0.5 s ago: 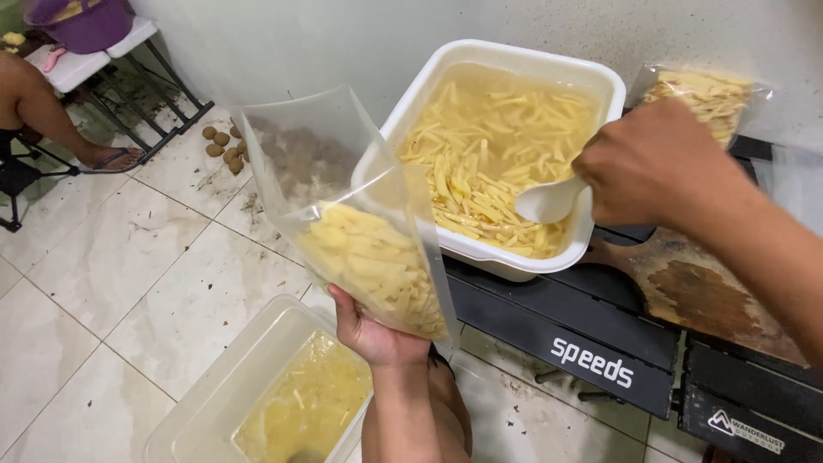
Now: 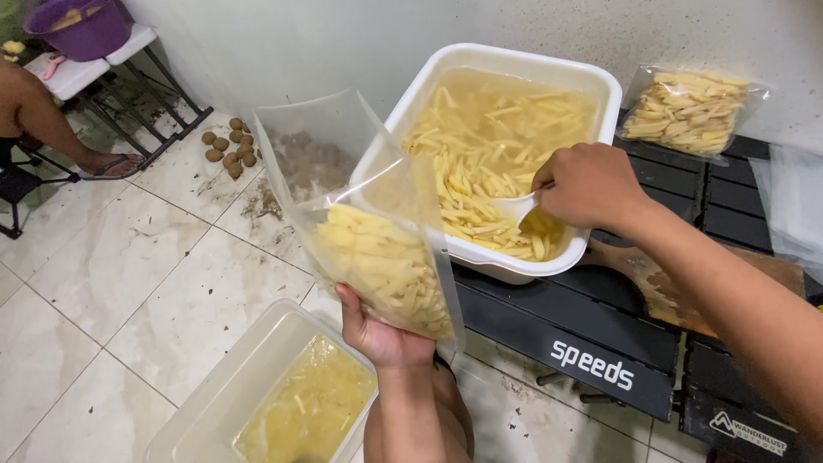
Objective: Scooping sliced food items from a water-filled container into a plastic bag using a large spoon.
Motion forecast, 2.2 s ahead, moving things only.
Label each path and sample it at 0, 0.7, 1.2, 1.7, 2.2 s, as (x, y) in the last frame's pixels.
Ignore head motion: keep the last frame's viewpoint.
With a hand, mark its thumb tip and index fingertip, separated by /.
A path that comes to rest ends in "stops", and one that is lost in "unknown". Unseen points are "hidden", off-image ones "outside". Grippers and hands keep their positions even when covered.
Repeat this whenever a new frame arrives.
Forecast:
clear plastic bag partly filled with potato strips: (363, 231) (359, 229) (360, 226) (355, 224) (379, 220)
large white plastic spoon: (531, 202) (535, 201) (559, 190) (577, 205) (591, 194)
left hand: (343, 285)/(354, 240) (341, 284)/(351, 241) (342, 281)/(350, 239) (339, 281)/(352, 238) (361, 276)/(373, 235)
right hand: (552, 196)/(553, 207) (546, 197)/(544, 197) (569, 182)/(563, 185) (598, 190)/(610, 182) unknown

